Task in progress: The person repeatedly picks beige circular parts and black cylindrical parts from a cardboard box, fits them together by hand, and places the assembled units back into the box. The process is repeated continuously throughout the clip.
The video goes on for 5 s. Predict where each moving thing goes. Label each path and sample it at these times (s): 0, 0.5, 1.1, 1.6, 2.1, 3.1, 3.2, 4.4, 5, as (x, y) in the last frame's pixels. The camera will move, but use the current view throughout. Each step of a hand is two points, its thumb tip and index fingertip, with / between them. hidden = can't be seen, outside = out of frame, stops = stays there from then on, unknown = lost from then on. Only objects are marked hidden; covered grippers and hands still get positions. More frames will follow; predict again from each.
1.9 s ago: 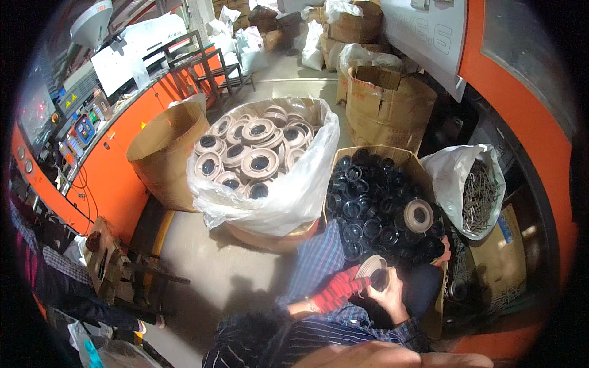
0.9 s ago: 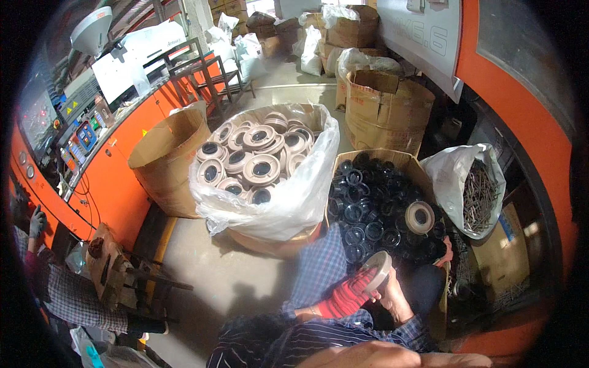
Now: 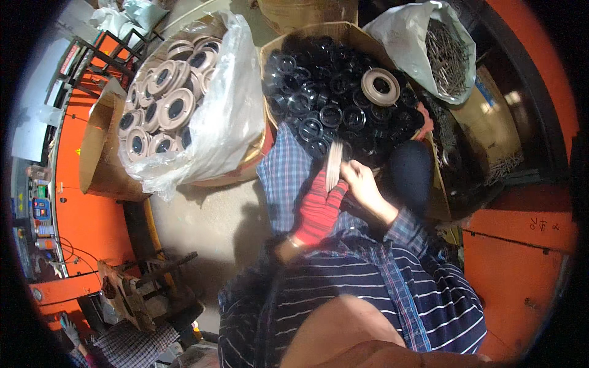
beige plastic ring: (334, 165) (349, 164) (349, 170) hidden hidden hidden hidden hidden hidden
black plastic cap: (345, 155) (346, 160) (347, 168) hidden hidden hidden hidden hidden hidden
beige plastic ring: (380, 86) (380, 86) (380, 86) (377, 81) (309, 140) (317, 160) (321, 160) (337, 163) (356, 170)
black plastic cap: hidden hidden hidden hidden hidden (363, 155) (354, 160) (351, 165) (354, 165)
left hand: (343, 191)/(336, 168) (349, 194)/(345, 166) (342, 196)/(350, 175) (282, 104)/(253, 81) (299, 150)/(299, 134) (314, 161)/(312, 152) (320, 163)/(317, 152) (343, 182)/(333, 159) (350, 197)/(350, 169)
right hand: (338, 166)/(339, 168) (359, 156)/(344, 167) (361, 154)/(336, 172) (365, 100)/(372, 90) (347, 124)/(352, 117) (357, 169)/(364, 136) (352, 175)/(356, 143) (344, 176)/(351, 151) (363, 159)/(341, 166)

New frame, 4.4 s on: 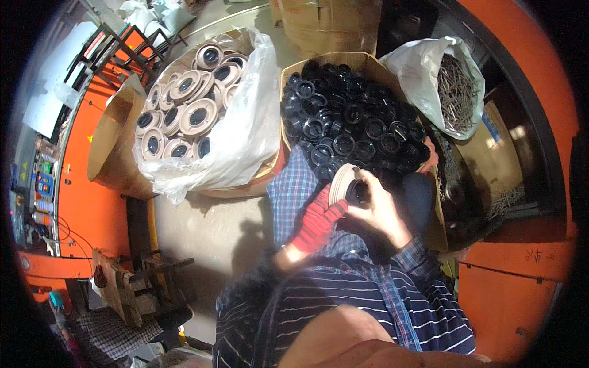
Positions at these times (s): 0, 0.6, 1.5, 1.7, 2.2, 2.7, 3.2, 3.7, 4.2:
beige plastic ring: (345, 189) (363, 196) hidden hidden hidden hidden hidden hidden hidden
beige plastic ring: hidden hidden hidden hidden hidden hidden (346, 110) (328, 112) (329, 117)
left hand: (348, 207)/(341, 185) (353, 222)/(356, 195) (318, 115)/(321, 92) (327, 98)/(330, 82) (324, 78)/(316, 65) (365, 127)/(364, 121) (353, 144)/(350, 115) (350, 145)/(347, 130) (349, 149)/(346, 134)
right hand: (350, 202)/(359, 180) (369, 187)/(348, 192) (353, 126)/(341, 112) (360, 105)/(349, 96) (352, 83)/(352, 78) (334, 112)/(344, 113) (377, 132)/(369, 120) (340, 122)/(342, 122) (334, 121)/(341, 117)

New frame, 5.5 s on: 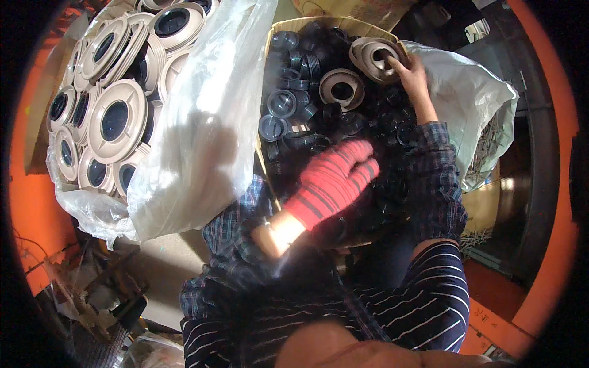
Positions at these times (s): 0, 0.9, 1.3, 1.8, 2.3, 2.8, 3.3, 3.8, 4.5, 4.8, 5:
beige plastic ring: (383, 60) (395, 81) (397, 53) hidden hidden hidden hidden hidden hidden hidden hidden
beige plastic ring: (341, 90) (341, 90) (339, 94) (386, 68) (386, 68) (386, 68) hidden hidden hidden hidden hidden
beige plastic ring: hidden hidden hidden hidden hidden (335, 99) (374, 71) stops
left hand: (373, 168)/(362, 145) (377, 195)/(369, 177) (377, 201)/(370, 183) (383, 191)/(383, 179) (378, 175)/(376, 162) (384, 179)/(380, 167) (387, 181)/(384, 168) (382, 183)/(380, 170) (384, 185)/(384, 172) (384, 177)/(381, 165) (384, 172)/(381, 162)
right hand: (396, 56)/(399, 52) (411, 80)/(408, 81) (352, 82)/(357, 76) (298, 127)/(308, 127) (296, 132)/(294, 123) (352, 104)/(367, 87) (342, 93)/(343, 93) (329, 107)/(331, 108) (320, 107)/(325, 106) (322, 99)/(329, 102) (336, 94)/(353, 89)

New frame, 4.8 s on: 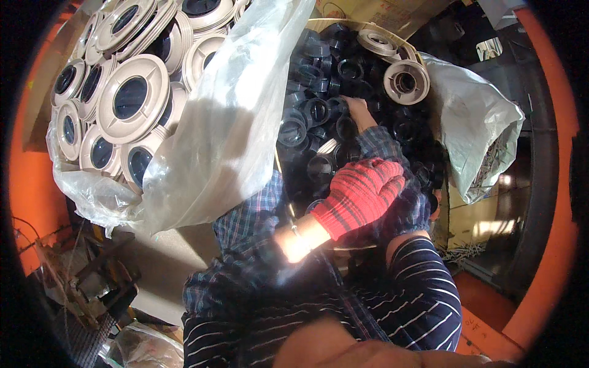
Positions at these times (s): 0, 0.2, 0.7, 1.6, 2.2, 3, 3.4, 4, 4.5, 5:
beige plastic ring: hidden hidden (407, 114) (347, 85) stops
beige plastic ring: (327, 146) (327, 146) (327, 146) (329, 147) (382, 85) (317, 51) stops
beige plastic ring: hidden hidden hidden hidden hidden hidden hidden (383, 132) (344, 109) (373, 212)
black plastic cap: hidden hidden hidden hidden hidden hidden (373, 151) (409, 135) (400, 173) (388, 213)
left hand: (400, 183)/(396, 171) (400, 178)/(396, 168) (396, 173)/(391, 163) (413, 227)/(413, 218) (406, 213)/(403, 201) (402, 213)/(398, 202) (399, 212)/(395, 201) (377, 132)/(377, 124) (358, 126)/(340, 96) (359, 216)/(367, 197)
right hand: (336, 100)/(341, 104) (351, 97)/(367, 94) (412, 111)/(427, 105) (349, 142)/(342, 128) (403, 80)/(391, 83) (362, 158)/(363, 145) (374, 166)/(366, 161) (405, 157)/(392, 130) (399, 165)/(409, 166) (384, 231)/(391, 223)

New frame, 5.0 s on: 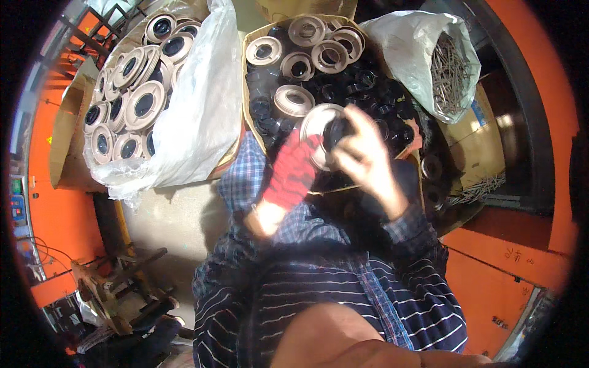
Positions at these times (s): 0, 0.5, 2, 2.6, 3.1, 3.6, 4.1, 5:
beige plastic ring: (323, 136) (325, 178) (316, 178) (308, 162) (217, 119) hidden hidden hidden
black plastic cap: (339, 134) (339, 184) hidden (321, 163) hidden hidden hidden hidden
beige plastic ring: (294, 99) (294, 99) (294, 99) (294, 99) (294, 99) (299, 101) (310, 160) (313, 159)
black plastic cap: hidden hidden hidden hidden hidden (379, 124) (331, 165) (328, 164)
left hand: (311, 141)/(314, 127) (330, 203)/(321, 174) (312, 212)/(307, 177) (307, 175)/(299, 157) (236, 158)/(210, 122) (289, 102)/(301, 93) (321, 154)/(320, 133) (319, 189)/(321, 172)
right hand: (343, 152)/(346, 142) (328, 180)/(327, 171) (319, 178)/(308, 180) (305, 171)/(324, 151) (342, 154)/(339, 153) (369, 130)/(382, 109) (318, 177)/(330, 143) (323, 184)/(336, 151)

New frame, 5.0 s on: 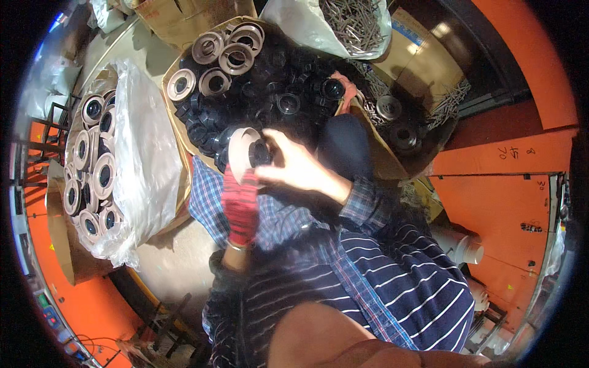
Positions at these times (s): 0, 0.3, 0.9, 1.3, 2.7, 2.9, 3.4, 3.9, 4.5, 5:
beige plastic ring: (245, 156) (266, 174) hidden hidden hidden hidden hidden hidden hidden hidden
translucent beige ring: (403, 136) (403, 136) (403, 136) (404, 139) (265, 122) (281, 110) (273, 122) (344, 2) outside hidden
translucent beige ring: (388, 108) (388, 108) (388, 108) (388, 108) (400, 111) (360, 104) (408, 99) outside (376, 1) hidden
translucent beige ring: hidden hidden (359, 98) (359, 98) (359, 98) (359, 98) (408, 98) (386, 41) outside hidden
left hand: (261, 180)/(255, 165) (278, 208)/(275, 183) (105, 170)/(80, 160) (190, 170)/(178, 148) (272, 130)/(261, 115) (276, 113)/(269, 106) (273, 131)/(263, 118) (346, 18)/(339, 14) (349, 1)/(333, 3) (421, 3)/(416, 17)
right hand: (262, 174)/(264, 139) (277, 173)/(259, 169) (413, 127)/(422, 134) (409, 136)/(417, 133) (405, 109)/(413, 107) (366, 104)/(372, 103) (412, 100)/(410, 93) (387, 3)/(382, 10) (411, 92)/(408, 97) unknown

